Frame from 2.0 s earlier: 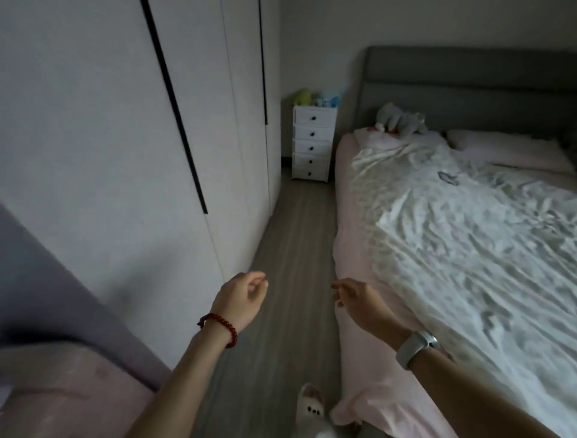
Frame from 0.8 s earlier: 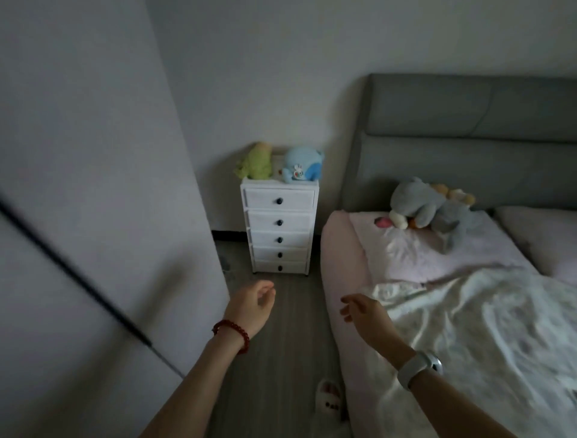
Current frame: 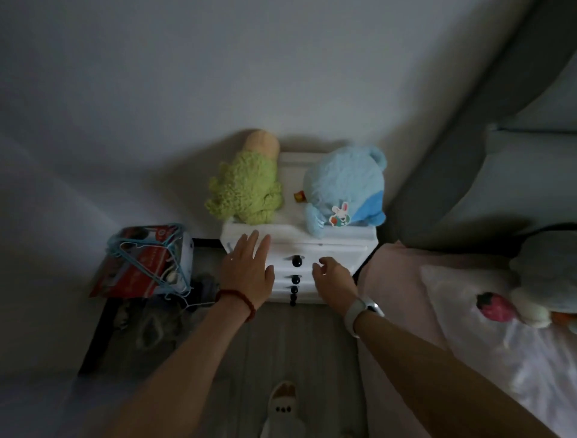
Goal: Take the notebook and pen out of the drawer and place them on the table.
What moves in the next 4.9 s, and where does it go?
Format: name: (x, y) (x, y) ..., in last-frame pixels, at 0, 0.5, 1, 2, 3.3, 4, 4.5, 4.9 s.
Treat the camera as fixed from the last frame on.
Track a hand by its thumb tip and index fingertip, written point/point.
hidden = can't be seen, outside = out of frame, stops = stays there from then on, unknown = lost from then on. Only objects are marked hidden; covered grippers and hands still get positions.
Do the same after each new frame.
white top drawer with black knob: (298, 256) (296, 255) (296, 263) (297, 300) (297, 300) (297, 300) (296, 290) (294, 267)
purple illustrated notebook: hidden hidden (280, 253) (275, 285) (293, 280) (287, 229) (233, 173) (224, 190)
black pen: hidden hidden (307, 254) (305, 289) (306, 257) (274, 232) (220, 205) (212, 223)
left hand: (270, 261)/(265, 230) (264, 264)/(265, 235) (263, 267)/(261, 239) (264, 300)/(258, 274) (281, 275)/(278, 268) (271, 216)/(276, 218) (223, 195)/(211, 193) (213, 211)/(206, 206)
right hand: (315, 264)/(320, 259) (292, 261)/(295, 269) (302, 281)/(308, 271) (307, 294)/(308, 295) (315, 266)/(306, 260) (295, 242)/(286, 232) (294, 331)/(277, 309) (306, 305)/(290, 290)

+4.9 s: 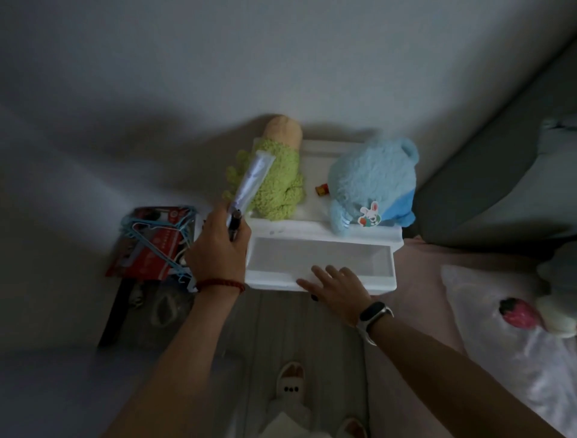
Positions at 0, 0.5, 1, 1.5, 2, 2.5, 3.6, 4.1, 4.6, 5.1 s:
white top drawer with black knob: (316, 267) (316, 245) (354, 298) hidden hidden hidden hidden hidden hidden hidden
purple illustrated notebook: (248, 190) (260, 186) (486, 337) hidden hidden hidden hidden hidden hidden hidden
black pen: (234, 225) (244, 220) (445, 350) hidden hidden hidden hidden hidden hidden hidden
left hand: (237, 214)/(228, 207) (250, 209)/(244, 203) (471, 344)/(449, 323) unknown
right hand: (326, 306)/(309, 288) (314, 254)/(301, 233) outside/(508, 406) unknown

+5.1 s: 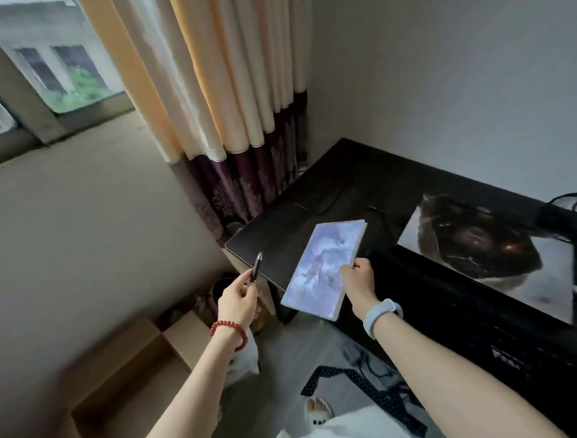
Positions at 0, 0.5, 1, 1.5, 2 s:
purple illustrated notebook: (324, 268) (296, 245) stops
black pen: (254, 272) (261, 232) (310, 240) (320, 261) (314, 260)
left hand: (249, 284)/(254, 266) (257, 237)/(261, 227) (302, 246)/(298, 239) (297, 277)/(300, 245) (294, 276)/(299, 243)
right hand: (344, 272)/(344, 268) (318, 244)/(322, 250) (316, 230)/(312, 232) (329, 243)/(334, 244) (319, 248)/(327, 243)

